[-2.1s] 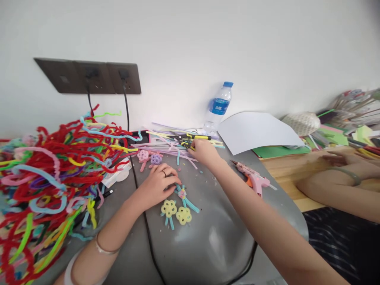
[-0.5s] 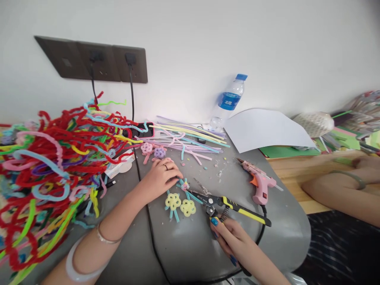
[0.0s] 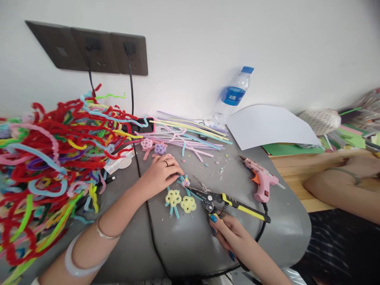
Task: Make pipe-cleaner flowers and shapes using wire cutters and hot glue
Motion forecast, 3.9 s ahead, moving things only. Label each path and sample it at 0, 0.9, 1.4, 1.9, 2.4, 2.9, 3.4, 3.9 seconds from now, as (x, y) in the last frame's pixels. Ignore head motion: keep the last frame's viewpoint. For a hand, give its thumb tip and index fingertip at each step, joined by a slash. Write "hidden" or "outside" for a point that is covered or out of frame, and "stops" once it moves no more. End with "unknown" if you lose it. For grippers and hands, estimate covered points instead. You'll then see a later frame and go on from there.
right hand: (211, 214)/(220, 238) (207, 213)/(218, 236) (211, 209)/(218, 230) (207, 207)/(217, 231) (210, 206)/(218, 229) (212, 208)/(221, 233) (208, 211)/(220, 232) (207, 210)/(223, 233)

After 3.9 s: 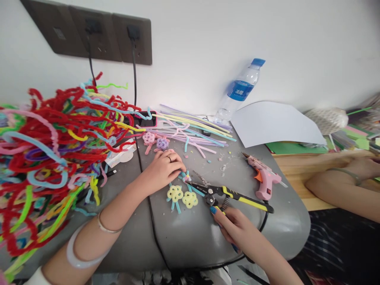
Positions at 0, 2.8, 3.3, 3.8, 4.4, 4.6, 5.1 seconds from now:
black and yellow wire cutters: (218, 196) (217, 191) (216, 191) (217, 191) (227, 186) (222, 188) (233, 186)
right hand: (209, 206)/(224, 228) (208, 201)/(219, 218) (209, 201)/(218, 218) (209, 200)/(218, 217) (219, 193)/(223, 214) (214, 195)/(220, 215) (225, 201)/(237, 219)

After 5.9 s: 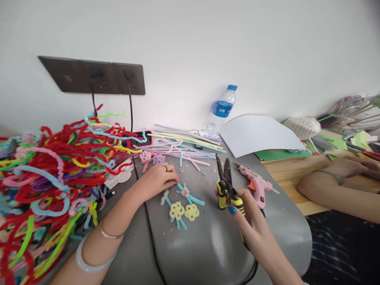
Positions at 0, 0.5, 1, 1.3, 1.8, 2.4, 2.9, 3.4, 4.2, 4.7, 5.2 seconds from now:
black and yellow wire cutters: (227, 192) (225, 185) (216, 194) (215, 193) (214, 193) (215, 194) (216, 192) (218, 190) (210, 197) (208, 194) (218, 197)
left hand: (176, 181)/(177, 184) (175, 181)/(176, 185) (175, 180)/(176, 184) (175, 180)/(176, 184) (175, 180)/(176, 184) (175, 181)/(176, 185) (175, 181)/(176, 185) (173, 176)/(178, 177) (180, 179)/(182, 181) (177, 172)/(175, 174) (170, 164)/(172, 168)
right hand: (229, 204)/(224, 197) (237, 198)/(230, 182) (229, 204)/(220, 190) (228, 203)/(219, 189) (227, 202)/(219, 190) (228, 202)/(222, 195) (225, 201)/(223, 191) (225, 202)/(223, 188) (221, 209)/(214, 192) (219, 206)/(214, 192) (216, 211)/(208, 199)

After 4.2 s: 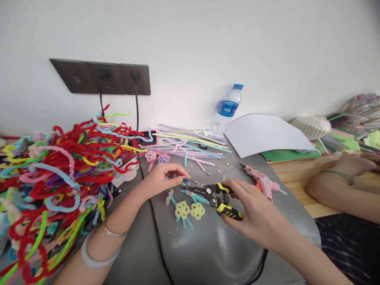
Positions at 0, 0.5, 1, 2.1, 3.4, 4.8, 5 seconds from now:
black and yellow wire cutters: (216, 196) (213, 193) (224, 197) (215, 214) (216, 198) (213, 191) (212, 190)
left hand: (186, 178)/(188, 180) (183, 172)/(180, 174) (175, 164)/(177, 167) (186, 178)/(187, 179) (184, 191)/(184, 192) (182, 182)/(181, 183) (181, 183)/(181, 184)
right hand: (227, 209)/(220, 192) (225, 205)/(220, 191) (223, 211)/(214, 198) (222, 227)/(211, 235) (230, 212)/(225, 194) (226, 203)/(223, 189) (226, 201)/(223, 187)

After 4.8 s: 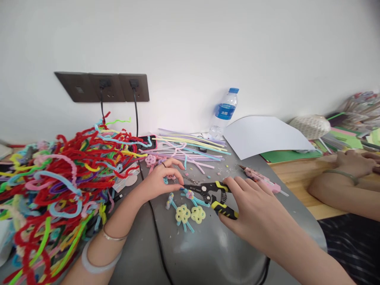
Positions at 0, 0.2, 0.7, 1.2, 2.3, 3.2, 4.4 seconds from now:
black and yellow wire cutters: (213, 194) (212, 193) (212, 188) (210, 187) (189, 145) stops
left hand: (182, 186)/(181, 186) (181, 186)/(181, 187) (180, 178)/(181, 179) (178, 182)/(179, 185) (168, 163)/(167, 164) (177, 177)/(179, 179) (174, 176)/(179, 177)
right hand: (226, 206)/(223, 191) (225, 204)/(223, 190) (222, 198)/(222, 187) (223, 195)/(221, 184) (188, 152)/(193, 141) (190, 153)/(193, 145) (215, 203)/(215, 205)

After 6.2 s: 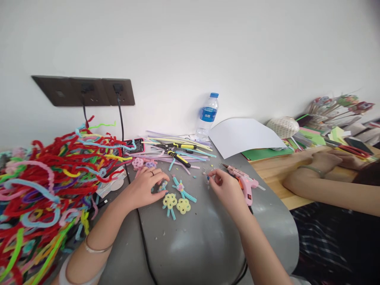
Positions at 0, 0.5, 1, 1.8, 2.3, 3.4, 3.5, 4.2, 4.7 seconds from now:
pink hot glue gun: (245, 181) (245, 181) (245, 181) (246, 184) (247, 181) (221, 223) (221, 223) (221, 225) (228, 224)
small pastel pipe-cleaner piece: (163, 186) (164, 183) (177, 188) hidden hidden hidden hidden hidden hidden
left hand: (163, 188)/(167, 183) (164, 182)/(166, 181) (176, 190)/(176, 188) (170, 181)/(170, 184) (163, 178)/(165, 180) (167, 179)/(169, 182) (167, 179)/(169, 183) (171, 190)/(174, 192) (171, 192)/(174, 194)
right hand: (211, 180)/(208, 180) (204, 172)/(202, 174) (177, 187)/(179, 194) (250, 191)/(253, 200) (245, 187)/(247, 198) (221, 237)/(217, 249) (221, 237)/(217, 250) (220, 241)/(220, 258) (227, 241)/(215, 236)

